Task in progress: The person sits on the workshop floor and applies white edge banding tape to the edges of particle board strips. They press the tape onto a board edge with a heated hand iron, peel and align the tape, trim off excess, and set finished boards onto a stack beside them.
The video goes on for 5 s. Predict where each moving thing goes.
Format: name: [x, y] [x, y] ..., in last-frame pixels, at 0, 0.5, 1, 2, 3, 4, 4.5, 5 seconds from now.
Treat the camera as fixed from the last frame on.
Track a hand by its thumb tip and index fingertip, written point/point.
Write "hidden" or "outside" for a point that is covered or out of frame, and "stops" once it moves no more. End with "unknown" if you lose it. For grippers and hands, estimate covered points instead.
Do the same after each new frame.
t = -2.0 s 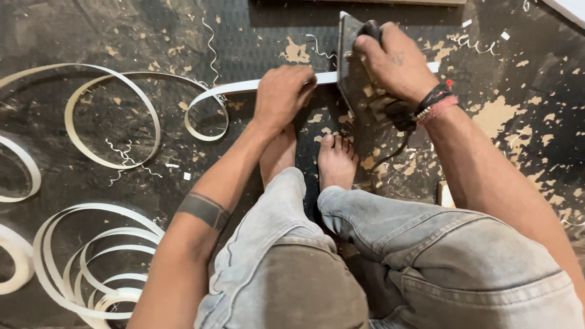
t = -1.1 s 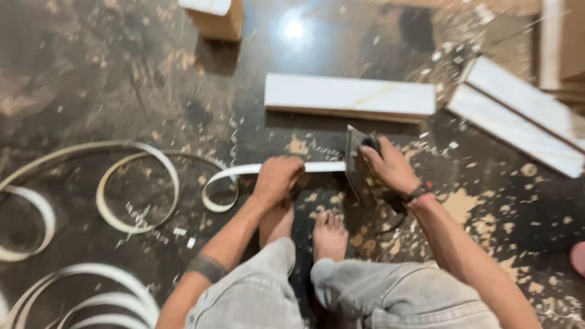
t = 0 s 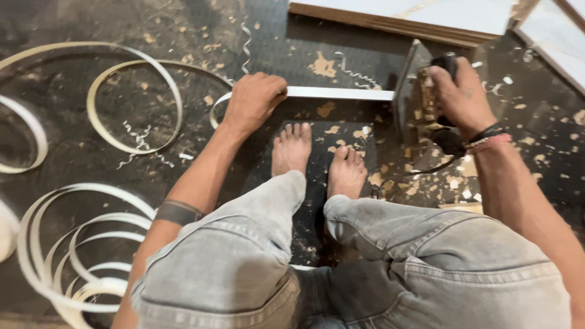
dark hand iron: [425, 101] [304, 99] [295, 64] [300, 89] [376, 106] [298, 97] [278, 94] [271, 99]
white marble-patterned board strip: [343, 95] [353, 96] [371, 98] [371, 98] [351, 99] [349, 94] [343, 93] [341, 95]
long curled white edge banding tape: [176, 96] [175, 92] [175, 92] [175, 92] [183, 100] [159, 69] [161, 70] [154, 69]
left hand: [284, 96]/[282, 92] [272, 92]/[261, 38] [321, 112]/[355, 95] [243, 86]/[239, 78] [243, 99]/[248, 86] [255, 89]/[255, 78] [250, 81]/[245, 79] [246, 81]/[242, 79]
right hand: [433, 69]/[441, 74] [293, 72]/[311, 69] [288, 83]/[289, 72] [274, 79]/[293, 74] [380, 69]/[377, 73] [287, 72]/[304, 72] [267, 73]/[288, 73] [258, 73]/[277, 73]

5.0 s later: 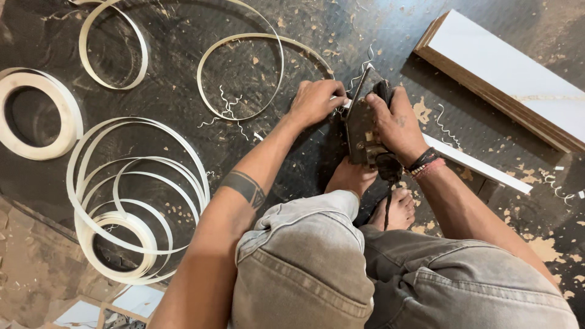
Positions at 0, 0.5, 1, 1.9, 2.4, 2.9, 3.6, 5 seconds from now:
dark hand iron: [367, 123] [371, 120] [371, 123] [446, 154] [460, 165] [556, 234] [511, 320] hidden
white marble-patterned board strip: [434, 146] [437, 147] [437, 147] [412, 140] [419, 145] [434, 150] [439, 151] [428, 152]
long curled white edge banding tape: [281, 55] [280, 61] [268, 69] [267, 89] stops
left hand: [352, 98]/[346, 94] [308, 113]/[306, 105] [311, 123]/[317, 106] [348, 117]/[352, 106] [346, 116]/[351, 104] [347, 117]/[354, 102] [354, 120]/[358, 107] [384, 133]/[388, 98]
right hand: [370, 97]/[383, 102] [371, 96]/[385, 102] [367, 97]/[382, 99] [441, 128]/[445, 125] [445, 133]/[445, 130] [562, 216]/[559, 220] [525, 273]/[541, 276] [427, 160]/[447, 156]

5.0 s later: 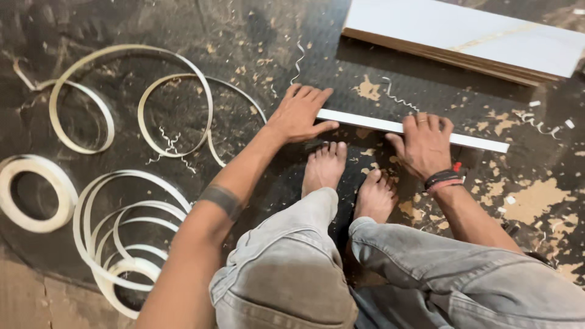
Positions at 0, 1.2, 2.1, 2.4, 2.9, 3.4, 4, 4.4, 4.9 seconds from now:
white marble-patterned board strip: [388, 127] [392, 135] [400, 136] [396, 134] [383, 134] [393, 135] [392, 133] [393, 133] [410, 130]
left hand: [335, 122]/[330, 87] [338, 102]/[330, 104] [355, 106]/[344, 83] [400, 139]/[391, 108] [320, 126]/[316, 106] [317, 130]/[322, 103] [318, 127]/[324, 104] [318, 127]/[323, 106] [325, 153]/[335, 111]
right hand: [388, 135]/[408, 126] [451, 105]/[455, 121] [517, 87]/[499, 106] [387, 100]/[392, 110] [471, 104]/[472, 125] [527, 142]/[506, 145] [483, 152]/[499, 140] [501, 149]/[499, 144] [449, 131]/[452, 123]

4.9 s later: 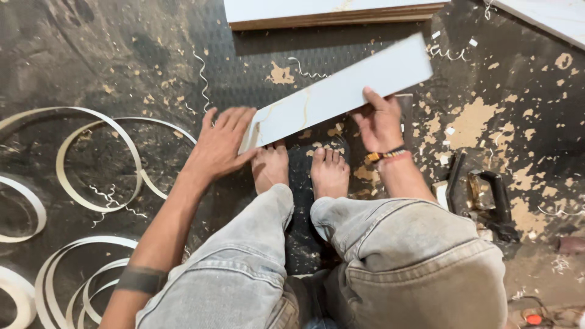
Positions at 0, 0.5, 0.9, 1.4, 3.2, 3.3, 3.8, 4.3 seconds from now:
white marble-patterned board strip: [334, 96] [244, 64] [227, 105] [248, 124] [289, 130] [286, 132] [273, 135] [297, 129]
flat dark metal blade: [405, 117] [395, 121] [391, 123] [369, 126] hidden [387, 103] [394, 135] [394, 135]
left hand: [262, 148]/[254, 104] [220, 75]/[191, 36] [125, 111]/[111, 95] [149, 133]/[144, 120] [229, 127]/[204, 94] [221, 129]/[199, 100] [213, 132]/[189, 105] [250, 126]/[227, 93]
right hand: [368, 85]/[371, 76] [349, 83]/[352, 44] [385, 123]/[400, 111] [373, 113]/[368, 100] unknown

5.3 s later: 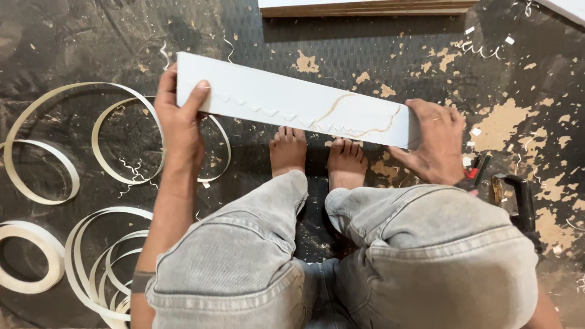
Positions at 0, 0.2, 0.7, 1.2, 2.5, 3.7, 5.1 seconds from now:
white marble-patterned board strip: [297, 102] [294, 103] [312, 106] [306, 93] [358, 82] outside hidden
white laminated board strip: [366, 2] [366, 2] [366, 2] [366, 2] [366, 2] [366, 2] outside
long curled white edge banding tape: [154, 114] [154, 114] [154, 114] [154, 114] [154, 114] [154, 114] [85, 153]
left hand: [205, 85]/[190, 65] [192, 87]/[178, 70] [218, 85]/[216, 66] [249, 90]/[238, 62] [343, 88]/[326, 36] [263, 147]/[262, 133] [204, 119]/[196, 92]
right hand: [393, 152]/[411, 105] [399, 149]/[418, 100] [396, 165]/[417, 124] [375, 153]/[395, 112] [366, 148]/[396, 78] outside/[562, 40] [356, 7]/outside

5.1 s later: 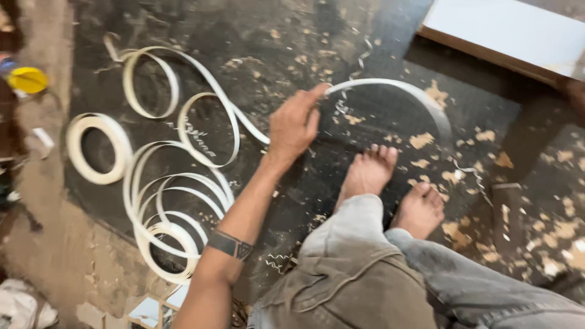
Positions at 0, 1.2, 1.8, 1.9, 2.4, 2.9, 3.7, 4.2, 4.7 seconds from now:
white laminated board strip: [507, 32] [448, 143] [419, 138] [425, 137] [436, 150] [441, 146] [438, 152] [428, 150] [432, 151]
long curled white edge banding tape: [229, 110] [259, 122] [252, 114] [255, 118] [258, 120] [255, 120] [251, 124] [270, 130] [282, 141]
left hand: [315, 111]/[324, 85] [409, 137]/[428, 120] [387, 160]/[392, 150] [387, 163]/[393, 152] [402, 155]/[417, 141] [412, 140]/[420, 125] [347, 120]/[351, 107] [476, 174]/[495, 164] [478, 171]/[482, 164]
right hand: [525, 70]/[552, 26] [470, 155]/[489, 132] [449, 185]/[477, 145] [458, 181]/[481, 141] [470, 172]/[482, 154] [459, 156]/[462, 141] [525, 187]/[526, 176] [520, 186]/[521, 169] outside

